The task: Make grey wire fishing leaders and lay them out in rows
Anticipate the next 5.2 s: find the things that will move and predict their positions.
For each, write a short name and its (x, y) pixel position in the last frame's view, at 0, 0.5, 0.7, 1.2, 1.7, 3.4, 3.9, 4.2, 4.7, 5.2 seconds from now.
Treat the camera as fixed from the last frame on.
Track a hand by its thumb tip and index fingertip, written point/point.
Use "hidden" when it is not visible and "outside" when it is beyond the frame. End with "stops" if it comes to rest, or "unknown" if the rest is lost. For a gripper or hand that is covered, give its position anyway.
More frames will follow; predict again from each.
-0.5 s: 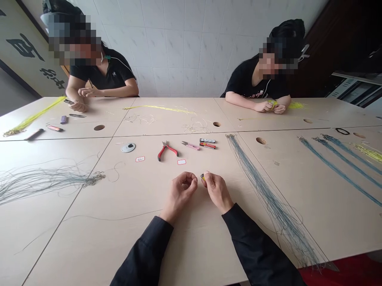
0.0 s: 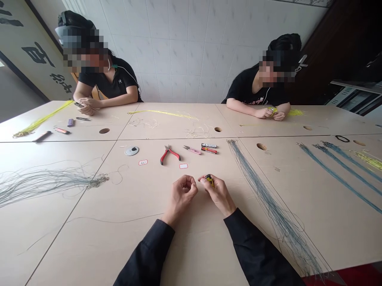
yellow and black lighter: (209, 180) (217, 185) (287, 199) outside hidden hidden outside outside (332, 222) (316, 230)
single grey wire leader: (109, 222) (119, 216) hidden hidden hidden hidden (337, 71) hidden hidden hidden
left hand: (195, 184)/(194, 187) (185, 173)/(183, 176) (175, 170)/(173, 174) (181, 173)/(182, 172) (175, 169)/(184, 172) (179, 170)/(187, 178) stops
right hand: (202, 178)/(202, 185) (208, 187)/(206, 194) (273, 199)/(273, 211) outside unknown

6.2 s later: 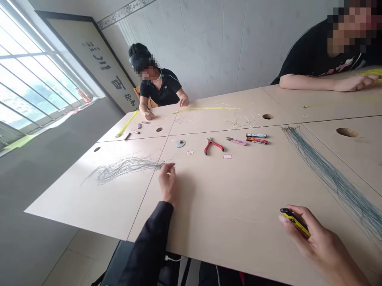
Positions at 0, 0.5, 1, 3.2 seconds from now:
loose bundle of grey wires: (127, 166) (127, 166) (122, 167) (137, 165)
left hand: (172, 168)/(176, 165) (154, 162)/(160, 160) (160, 161)/(162, 162) unknown

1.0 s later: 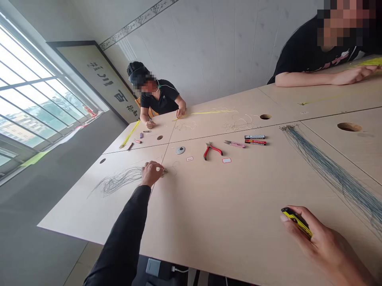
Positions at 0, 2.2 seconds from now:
loose bundle of grey wires: (124, 178) (138, 176)

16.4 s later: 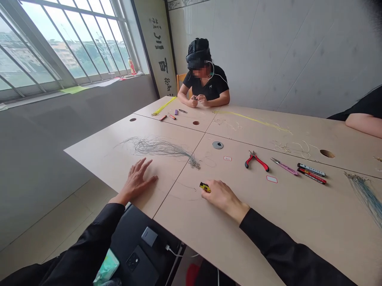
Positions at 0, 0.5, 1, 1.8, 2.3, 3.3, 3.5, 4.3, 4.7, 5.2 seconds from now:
yellow and black lighter: (205, 188) (203, 172) (205, 160) (221, 176) (312, 235) (316, 232) (317, 232) (200, 214) (223, 208) (215, 226)
single grey wire leader: hidden hidden hidden (208, 166) (235, 186) (225, 179) (223, 178) (230, 189) (234, 188) (235, 188)
left hand: (156, 176)/(153, 161) (170, 168)/(174, 161) (188, 157)/(193, 155) (190, 158)/(194, 156) (190, 155)/(193, 151) (172, 162)/(173, 157) (165, 154)/(168, 153) (153, 179)/(157, 170) (157, 184)/(159, 175) (160, 189)/(162, 175)
right hand: (204, 191)/(206, 193) (203, 174)/(199, 169) (204, 161)/(202, 161) (221, 177)/(216, 174) (300, 229)/(305, 238) unknown

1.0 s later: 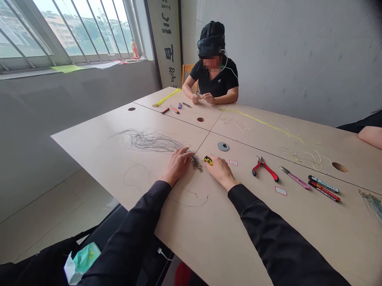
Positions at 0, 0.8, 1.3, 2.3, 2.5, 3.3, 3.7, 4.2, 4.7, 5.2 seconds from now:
yellow and black lighter: (209, 161) (225, 181) (325, 260) (334, 260) (335, 260) (200, 223) (227, 220) (217, 240) (272, 257) (279, 252)
loose bundle of grey wires: (155, 142) (157, 143) (155, 142) (165, 146) stops
single grey wire leader: hidden (211, 168) (241, 194) (230, 186) (228, 184) (234, 197) (239, 196) stops
left hand: (190, 157)/(196, 154) (193, 158)/(197, 155) (193, 155)/(197, 151) (173, 162)/(174, 156) (166, 153)/(169, 151) (150, 179)/(155, 168) (153, 185)/(156, 174) (156, 191)/(160, 175) (145, 176)/(149, 162) (183, 198)/(189, 187)
right hand: (207, 162)/(205, 162) (226, 183)/(220, 178) (311, 251)/(316, 261) unknown

